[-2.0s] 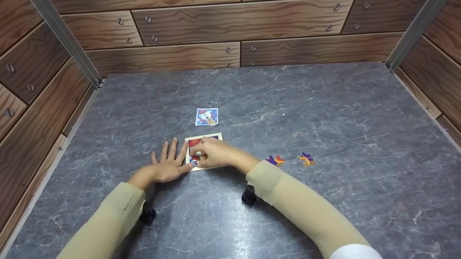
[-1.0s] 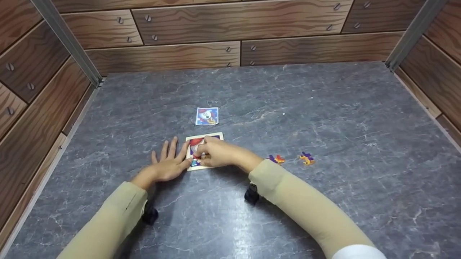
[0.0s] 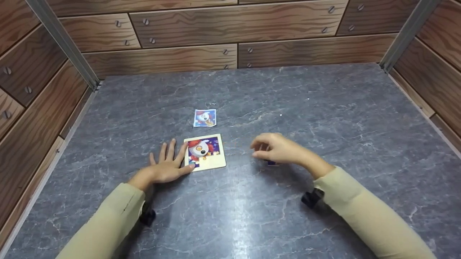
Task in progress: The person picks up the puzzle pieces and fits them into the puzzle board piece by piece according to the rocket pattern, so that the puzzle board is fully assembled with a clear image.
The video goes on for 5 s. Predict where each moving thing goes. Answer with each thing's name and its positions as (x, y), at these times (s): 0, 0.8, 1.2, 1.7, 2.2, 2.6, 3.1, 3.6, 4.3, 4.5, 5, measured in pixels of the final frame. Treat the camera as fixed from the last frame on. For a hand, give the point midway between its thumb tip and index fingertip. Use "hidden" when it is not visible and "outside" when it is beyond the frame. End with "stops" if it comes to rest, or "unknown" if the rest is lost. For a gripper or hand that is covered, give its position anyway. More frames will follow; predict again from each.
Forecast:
purple and red-orange puzzle piece: (272, 163) (273, 160) (273, 160) (268, 158) (255, 154) (242, 156) (224, 155) (213, 155) (208, 158) stops
right hand: (257, 156) (280, 163) (280, 163) (277, 161) (266, 159) (254, 161) (236, 159) (224, 159) (220, 161) (218, 162) (216, 162)

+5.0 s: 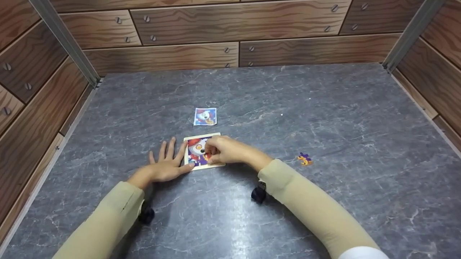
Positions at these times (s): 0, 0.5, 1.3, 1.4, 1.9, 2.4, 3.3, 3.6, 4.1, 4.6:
purple and yellow puzzle piece: (305, 159) (305, 159) (305, 159) (305, 159) (305, 159) (305, 159) (305, 160) (304, 160) (296, 155) (277, 154)
right hand: (216, 162) (214, 161) (225, 156) (231, 155) (265, 150) (304, 153) (313, 164) (312, 164) (304, 161) (285, 160)

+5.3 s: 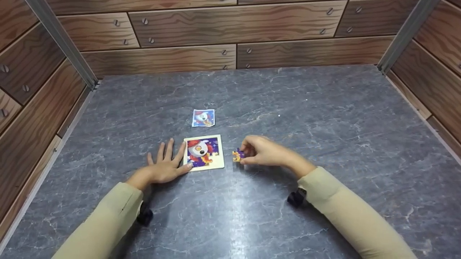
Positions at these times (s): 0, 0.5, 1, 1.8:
purple and yellow puzzle piece: (238, 155) (221, 158) (213, 159) (213, 159)
right hand: (248, 160) (231, 162) (226, 163) (223, 162)

